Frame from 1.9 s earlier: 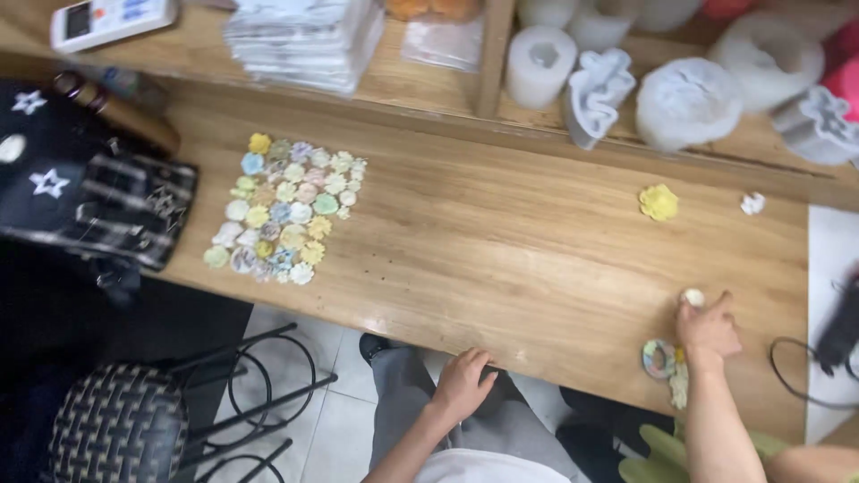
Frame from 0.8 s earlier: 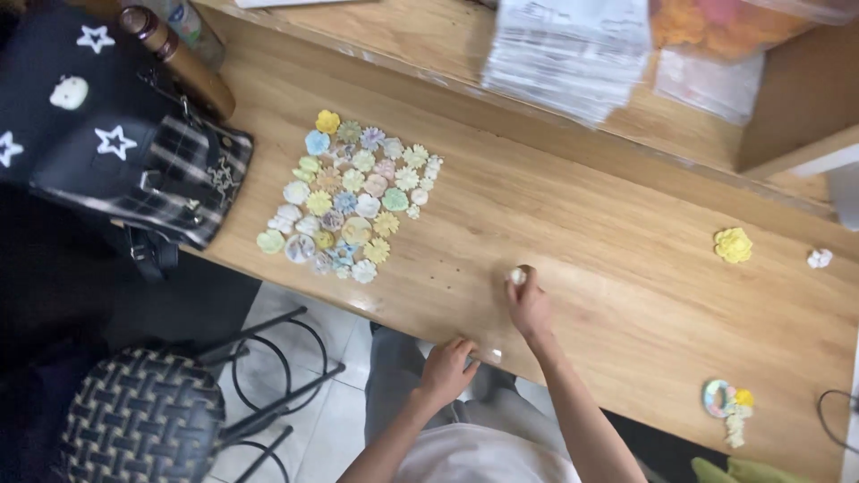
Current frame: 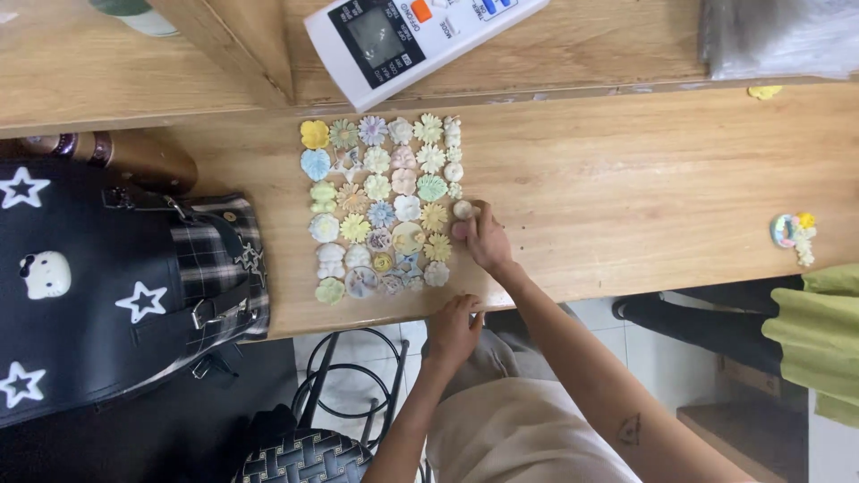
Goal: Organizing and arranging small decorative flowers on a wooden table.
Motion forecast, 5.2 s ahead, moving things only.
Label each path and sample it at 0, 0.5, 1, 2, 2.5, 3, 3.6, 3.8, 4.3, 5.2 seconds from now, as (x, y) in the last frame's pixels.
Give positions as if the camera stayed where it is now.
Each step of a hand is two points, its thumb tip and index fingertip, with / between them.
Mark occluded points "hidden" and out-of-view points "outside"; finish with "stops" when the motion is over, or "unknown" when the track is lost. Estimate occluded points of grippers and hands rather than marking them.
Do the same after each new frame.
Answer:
round cream flower: (463, 209) (468, 206) (462, 207) (479, 197) stops
round pink flower: (459, 229) (462, 227) (461, 227) (472, 220) (478, 216) stops
small cream daisy: outside outside outside outside outside outside (839, 254) (825, 248) (787, 253) (485, 237)
left hand: (482, 314)/(476, 303) (475, 307)/(469, 294) (470, 311)/(464, 300) (470, 311)/(465, 297) (470, 311)/(466, 299) (520, 316)/(516, 304) (652, 337)/(647, 322) (644, 336)/(639, 321) (611, 330)/(602, 317) (502, 326)/(494, 310)
right hand: (468, 217)/(484, 201) (479, 221)/(478, 202) (476, 216)/(473, 199) (467, 228)/(491, 194) (481, 243)/(507, 205) (669, 272)/(681, 255) (768, 263)/(800, 252) (766, 250)/(785, 247) (746, 248)/(759, 248) (472, 242)/(489, 230)

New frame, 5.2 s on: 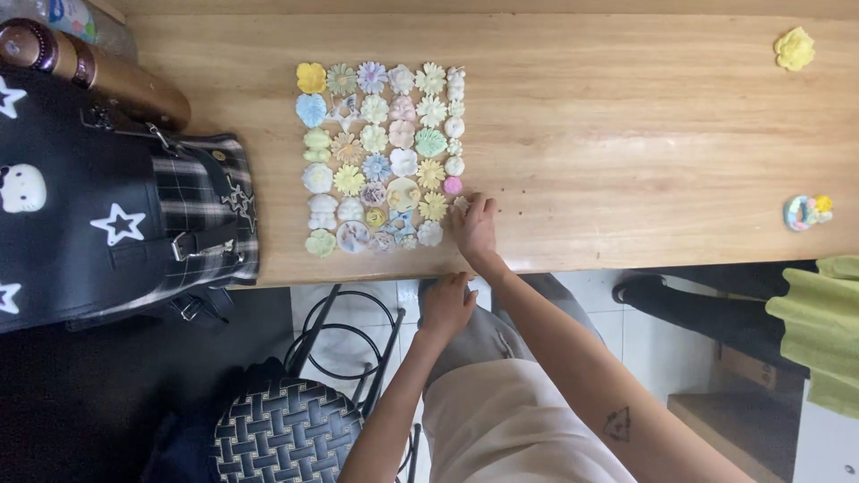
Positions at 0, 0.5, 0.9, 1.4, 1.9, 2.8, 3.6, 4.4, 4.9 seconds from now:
small bright yellow flower: (823, 204) (823, 204) (823, 204) (823, 204) (823, 204) (823, 204) (823, 204) (791, 228) (790, 185)
left hand: (476, 293)/(470, 277) (467, 293)/(464, 279) (464, 294)/(461, 280) (463, 295)/(459, 279) (462, 293)/(458, 279) (461, 297)/(459, 280) (482, 303)/(482, 288) (583, 321)/(578, 304) (589, 312)/(579, 296)
right hand: (453, 209)/(471, 197) (472, 211)/(475, 198) (471, 207)/(472, 196) (470, 209)/(471, 196) (468, 210)/(468, 204) (454, 223)/(472, 197) (573, 251)/(590, 230) (786, 246)/(809, 214) (780, 193)/(793, 171)

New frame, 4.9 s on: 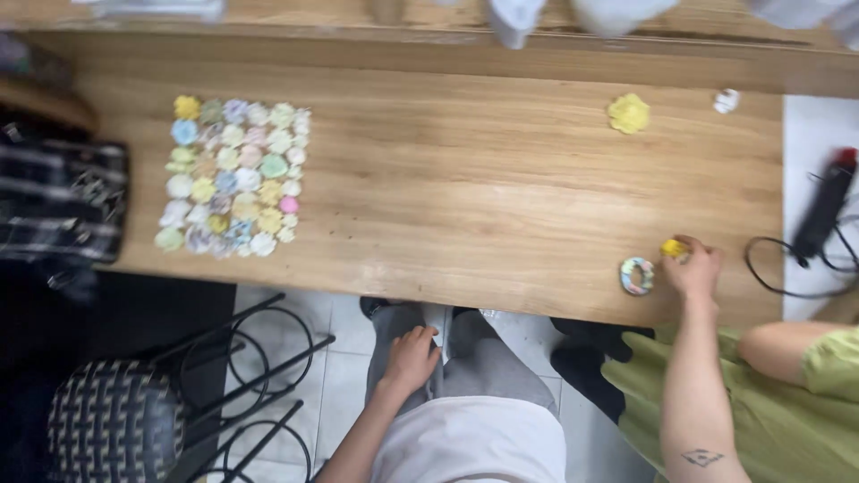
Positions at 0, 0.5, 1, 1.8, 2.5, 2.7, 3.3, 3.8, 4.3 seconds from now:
small bright yellow flower: (672, 248) (661, 225) (635, 212) (303, 278) (258, 260) (248, 257) (235, 265) stops
small white blossom: hidden hidden hidden (701, 255) (701, 255) (701, 255) (701, 255) (701, 255) (652, 260)
left hand: (436, 349)/(432, 334) (428, 353)/(423, 338) (418, 353)/(413, 338) (346, 317)/(340, 307) (330, 297)/(330, 286) (328, 294)/(328, 281) (329, 297)/(329, 290) (349, 332)/(350, 323) (421, 354)/(416, 339)
right hand: (667, 256)/(678, 236) (652, 226)/(666, 216) (631, 210)/(641, 200) (346, 276)/(353, 265) (350, 258)/(355, 256) (348, 257)/(352, 256) (353, 256)/(359, 249) (565, 297)/(571, 294) (648, 258)/(679, 264)

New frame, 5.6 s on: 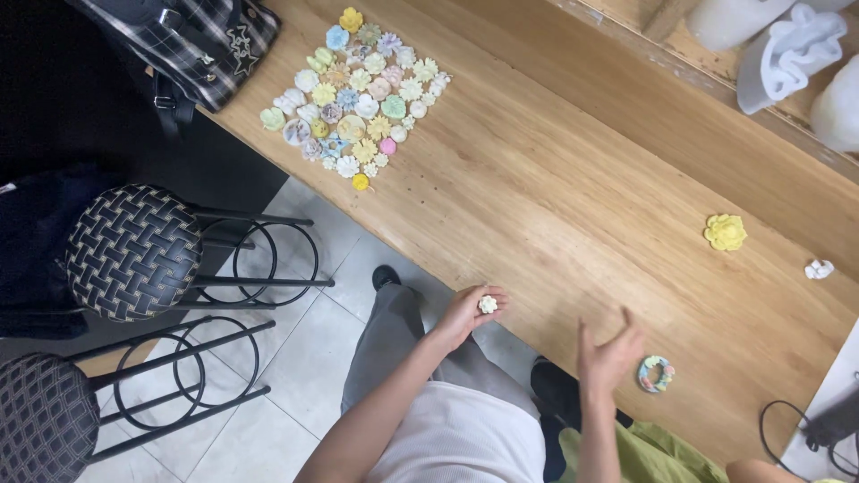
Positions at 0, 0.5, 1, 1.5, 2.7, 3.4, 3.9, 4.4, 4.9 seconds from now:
small white blossom: (487, 305) (458, 300) (404, 292) (317, 247) (301, 240) (311, 238) (310, 223) (302, 163) (309, 152)
pastel flower wreath ring: (655, 374) (658, 360) (571, 304) (351, 201) (329, 169) (319, 159) stops
left hand: (485, 288)/(502, 292) (449, 284)/(464, 289) (402, 280)/(414, 282) (329, 240)/(342, 244) (317, 240)/(330, 247) (321, 230)/(339, 244) (337, 225)/(357, 241) (323, 204)/(341, 216) (320, 209)/(331, 214)
right hand: (582, 321)/(626, 309) (638, 351)/(689, 367) (556, 308)/(597, 302) (359, 230)/(370, 200) (346, 202)/(356, 173) (306, 231)/(322, 209) (313, 241)/(325, 221) (321, 192)/(330, 175) (328, 184)/(337, 163)

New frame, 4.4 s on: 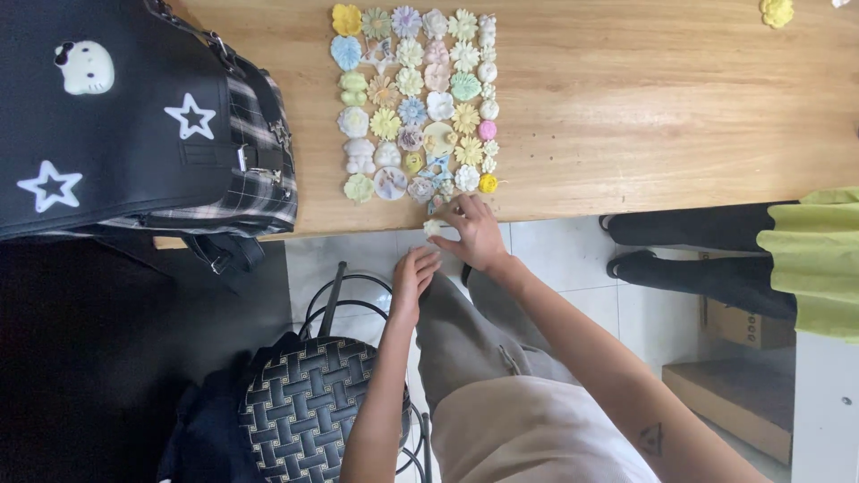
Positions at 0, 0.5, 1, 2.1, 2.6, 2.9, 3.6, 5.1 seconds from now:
small white blossom: (432, 228) (417, 210) stops
large pale yellow flower: (776, 11) (776, 11) (776, 11) (776, 11) (776, 11) (776, 11) (764, 16) (516, 105)
left hand: (413, 250)/(430, 248) (405, 256)/(408, 253) (425, 229)/(415, 219) (419, 248)/(390, 236) (697, 195)/(670, 176) (598, 217)/(573, 208) (582, 269)/(553, 268) (454, 260)/(451, 252)
right hand: (435, 242)/(433, 218) (422, 228)/(420, 198) (492, 272)/(493, 245) (676, 229)/(702, 204) (759, 142)/(796, 117) (752, 46)/(796, 20) (737, 33)/outside (530, 103)/(535, 85)

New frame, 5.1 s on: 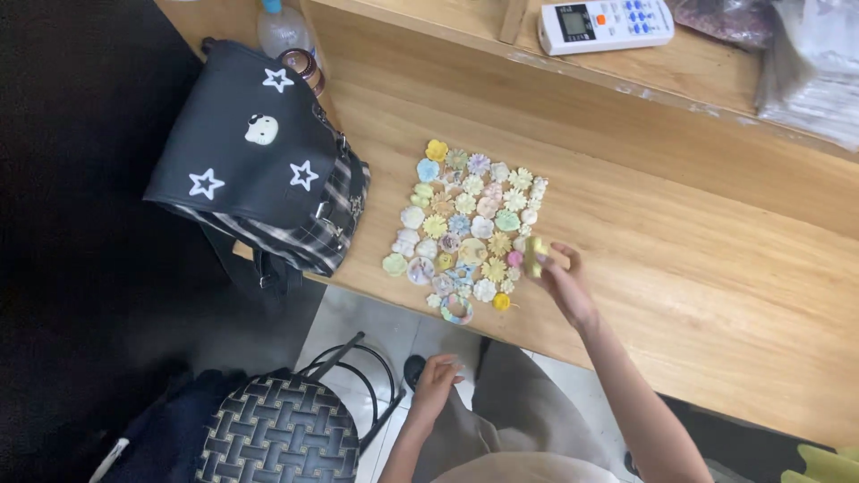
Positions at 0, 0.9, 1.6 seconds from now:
large pale yellow flower: (534, 256) (437, 134) (449, 162)
left hand: (453, 366)/(454, 359) (449, 388)/(441, 383) (435, 384)/(431, 380)
right hand: (543, 258)/(554, 246) (424, 143)/(460, 132) (481, 158)/(489, 154)

